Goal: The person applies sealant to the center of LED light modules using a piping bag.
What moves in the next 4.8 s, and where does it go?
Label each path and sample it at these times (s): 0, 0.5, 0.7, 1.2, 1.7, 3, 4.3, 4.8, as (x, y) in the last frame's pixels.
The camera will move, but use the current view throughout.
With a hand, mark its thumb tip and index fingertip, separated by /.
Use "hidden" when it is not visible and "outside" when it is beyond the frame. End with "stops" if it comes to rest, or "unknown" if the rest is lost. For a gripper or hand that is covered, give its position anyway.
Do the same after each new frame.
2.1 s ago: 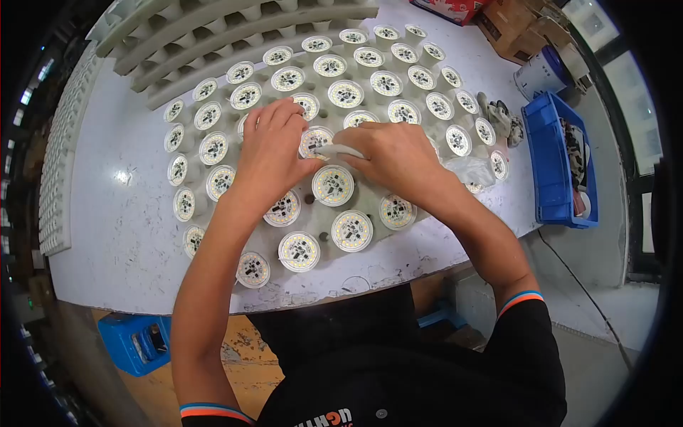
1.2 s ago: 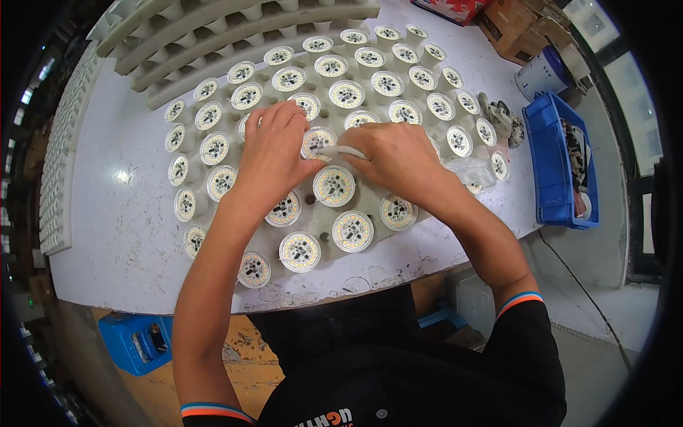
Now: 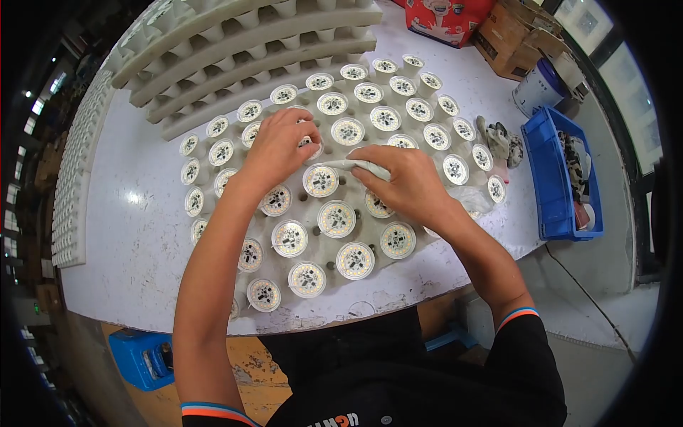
white sealant piping bag: (376, 171) (373, 171) (379, 169) (348, 146) (337, 150) (337, 151) (476, 287) (471, 309)
left hand: (313, 150)/(311, 142) (283, 142)/(290, 124) (288, 161)/(309, 131) (298, 168)/(295, 137) (303, 165)/(295, 139) (303, 164)/(296, 137) (317, 316)/(331, 297) (313, 297)/(316, 289)
right hand: (355, 173)/(353, 158) (353, 176)/(352, 159) (357, 174)/(354, 156) (333, 154)/(336, 138) (327, 158)/(334, 147) (327, 158)/(337, 150) (508, 236)/(494, 232) (500, 274)/(487, 265)

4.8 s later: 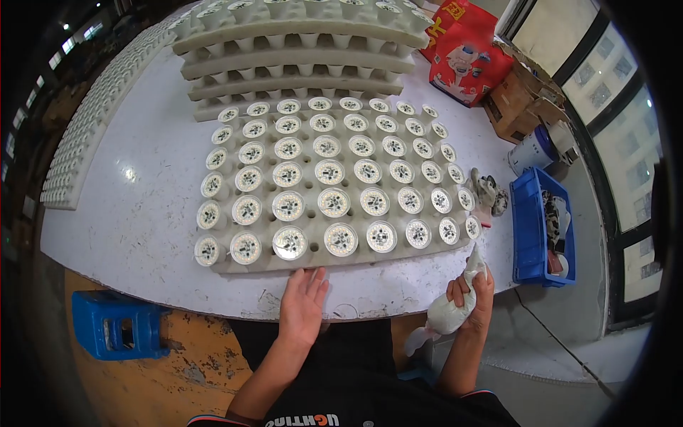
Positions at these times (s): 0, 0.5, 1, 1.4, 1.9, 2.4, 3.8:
white sealant piping bag: (449, 307) (433, 314) (416, 249) (359, 181) (357, 182) (358, 182) (330, 200)
foam tray of LED light modules: (348, 160) (344, 163) (293, 256) (315, 258) stops
left hand: (302, 272)/(305, 269) (304, 257)/(308, 259) (256, 346)/(261, 338) (236, 377)/(239, 382) (291, 207)/(285, 193) (297, 199)/(292, 190) (291, 219)/(294, 186)
right hand: (479, 272)/(467, 269) (450, 280)/(438, 266) (410, 241)/(406, 205) (330, 189)/(330, 169) (337, 190)/(336, 176) (336, 187)/(333, 175) (318, 206)/(319, 193)

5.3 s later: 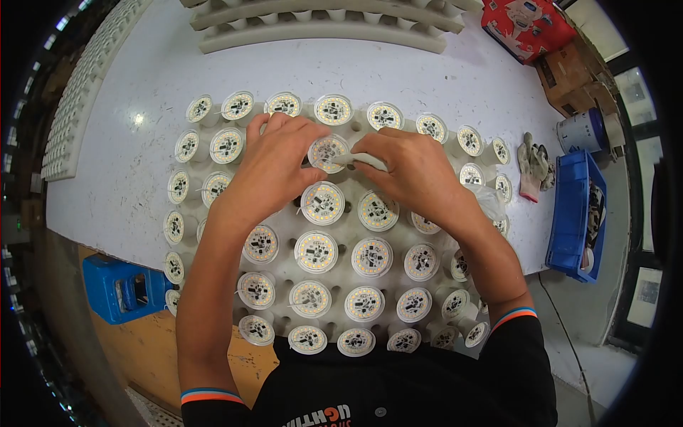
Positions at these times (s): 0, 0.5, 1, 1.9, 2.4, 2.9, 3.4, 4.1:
white sealant piping bag: (371, 161) (410, 138) (427, 133) (446, 128) (456, 90) (381, 119) (371, 121) (371, 120)
left hand: (317, 177)/(326, 134) (313, 138)/(312, 111) (338, 123)/(341, 104) (320, 112)/(344, 87) (323, 131)/(339, 92) (326, 132)/(325, 97) stops
right hand: (358, 168)/(364, 154) (382, 136)/(378, 121) (401, 125)/(395, 113) (416, 114)/(406, 106) (422, 86)/(421, 75) (365, 126)/(368, 108) (361, 130)/(364, 113) (360, 125)/(365, 115)

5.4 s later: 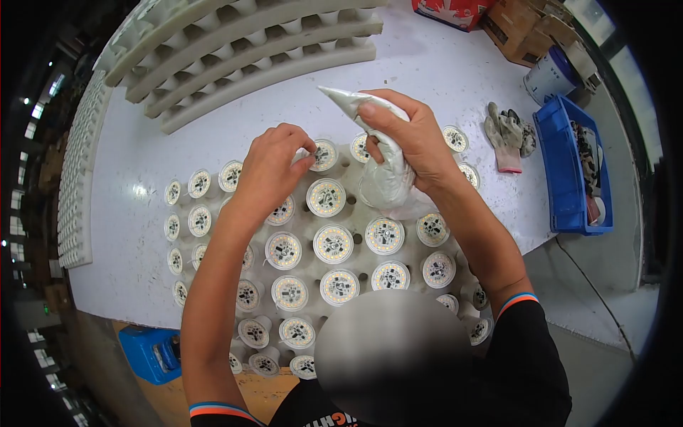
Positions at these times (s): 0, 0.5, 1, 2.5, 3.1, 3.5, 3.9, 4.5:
white sealant piping bag: (386, 153) (389, 157) (390, 164) (392, 166) (390, 166) (388, 166) (418, 147) (367, 130)
left hand: (307, 162)/(307, 150) (312, 156)/(312, 149) (312, 154)/(318, 146) (316, 147)/(313, 135) (312, 138)/(316, 131) (302, 159)/(336, 136) (298, 165)/(323, 137) (308, 175)/(311, 139)
right hand: (360, 106)/(349, 105) (363, 108)/(350, 107) (375, 100)/(364, 108) (376, 103)/(364, 109) (376, 106)/(358, 110) (374, 103)/(358, 109) (390, 81)/(365, 80) (337, 140)/(337, 118)

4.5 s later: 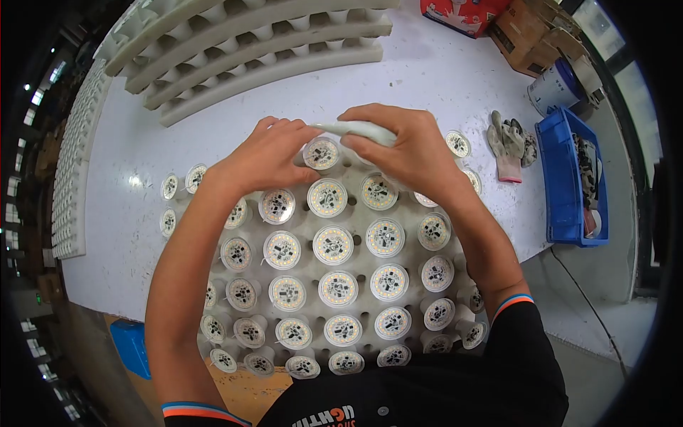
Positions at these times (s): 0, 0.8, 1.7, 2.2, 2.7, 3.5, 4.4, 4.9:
white sealant piping bag: (376, 133) (351, 156) (351, 159) (352, 158) (393, 126) (417, 153) (365, 204) (362, 203)
left hand: (311, 175)/(315, 139) (310, 176)/(316, 139) (310, 177)/(317, 140) (310, 177)/(317, 140) (304, 166)/(307, 140) (315, 204)/(318, 195) (317, 220)/(317, 178) (319, 220)/(317, 179)
right hand: (345, 142)/(346, 120) (338, 164)/(341, 150) (339, 164)/(345, 153) (340, 164)/(348, 154) (353, 130)/(351, 117) (374, 160)/(370, 132) (355, 213)/(355, 198) (355, 212)/(356, 198)

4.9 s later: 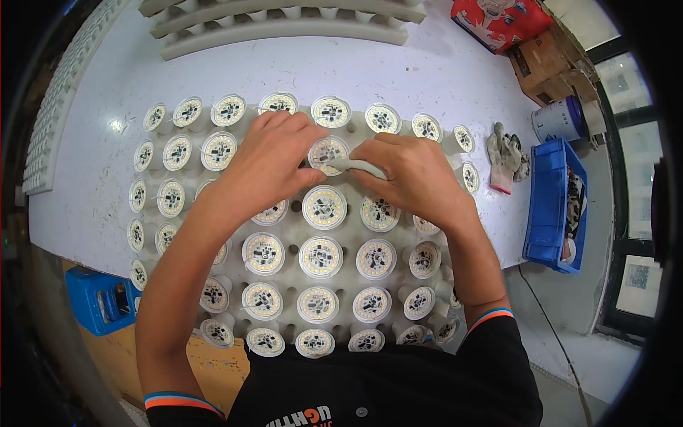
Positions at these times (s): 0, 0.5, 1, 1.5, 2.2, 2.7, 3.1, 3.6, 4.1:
white sealant piping bag: (369, 168) (369, 167) (369, 167) (484, 154) (490, 242) (427, 232) (378, 230) (364, 224) (364, 223)
right hand: (360, 175)/(363, 161) (359, 175)/(362, 158) (359, 172)/(365, 160) (445, 141)/(447, 109) (449, 237)/(457, 199) (395, 235)/(400, 206) (360, 240)/(364, 215) (354, 235)/(358, 215) (353, 232)/(361, 217)

